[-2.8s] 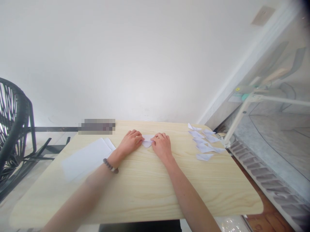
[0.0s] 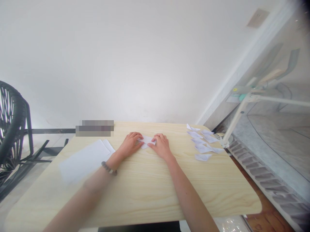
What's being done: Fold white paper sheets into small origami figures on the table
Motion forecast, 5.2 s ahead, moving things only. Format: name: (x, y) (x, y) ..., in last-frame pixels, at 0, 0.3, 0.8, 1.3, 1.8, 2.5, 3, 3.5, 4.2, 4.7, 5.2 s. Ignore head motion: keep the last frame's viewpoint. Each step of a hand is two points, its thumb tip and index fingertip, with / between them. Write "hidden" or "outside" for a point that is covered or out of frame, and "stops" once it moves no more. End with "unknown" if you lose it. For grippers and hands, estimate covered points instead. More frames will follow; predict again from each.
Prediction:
right hand: (149, 145)/(153, 142) (151, 143)/(152, 142) (152, 140)/(153, 133) (148, 143)/(150, 146) (148, 144)/(149, 147) (151, 140)/(150, 142) (155, 136)/(154, 141) (148, 143)/(148, 142) (150, 143)/(148, 145) (150, 142)/(149, 146) (150, 140)/(148, 145)

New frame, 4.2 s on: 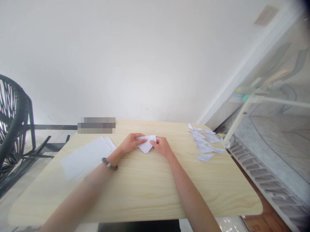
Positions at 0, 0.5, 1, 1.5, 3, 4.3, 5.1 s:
folded white origami paper: (147, 143) (147, 142) (147, 142) (147, 142) (150, 137) (148, 138) (146, 140)
left hand: (146, 140)/(147, 140) (146, 140)/(146, 140) (146, 140)/(146, 140) (145, 139)/(146, 140) (145, 138)/(144, 140) (145, 139)/(146, 136) (145, 139)/(144, 130)
right hand: (151, 142)/(149, 144) (151, 140)/(151, 144) (152, 139)/(150, 144) (153, 137)/(151, 145) (159, 133)/(157, 141) (154, 136)/(153, 140) (151, 140)/(151, 144)

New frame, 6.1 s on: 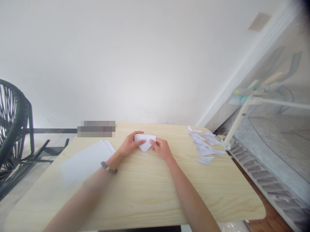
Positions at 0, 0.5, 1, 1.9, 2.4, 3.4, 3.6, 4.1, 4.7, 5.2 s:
left hand: (144, 141)/(144, 133) (144, 141)/(143, 132) (145, 142)/(146, 141) (145, 141)/(144, 137) (145, 142)/(144, 133) (143, 137)/(146, 142) (144, 139)/(146, 142) (145, 141)/(146, 144) stops

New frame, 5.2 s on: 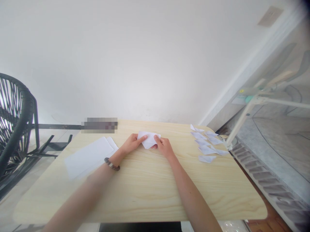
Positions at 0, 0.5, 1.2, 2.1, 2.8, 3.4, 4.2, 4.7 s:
left hand: (146, 137)/(148, 142) (142, 132)/(147, 142) (148, 142)/(148, 142) (146, 136)/(147, 138) stops
right hand: (156, 137)/(153, 147) (158, 136)/(152, 147) (153, 141)/(153, 146) (156, 137)/(155, 141) (159, 135)/(157, 138) (156, 141)/(155, 138) stops

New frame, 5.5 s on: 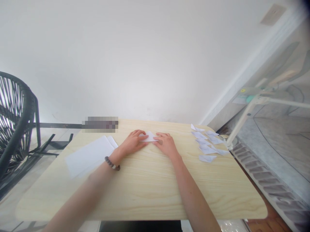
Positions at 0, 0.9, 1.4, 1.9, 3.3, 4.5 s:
left hand: (147, 144)/(150, 137) (143, 138)/(147, 136) (143, 138)/(148, 136) (143, 138)/(148, 136) (147, 141)/(149, 137) (142, 138)/(144, 138)

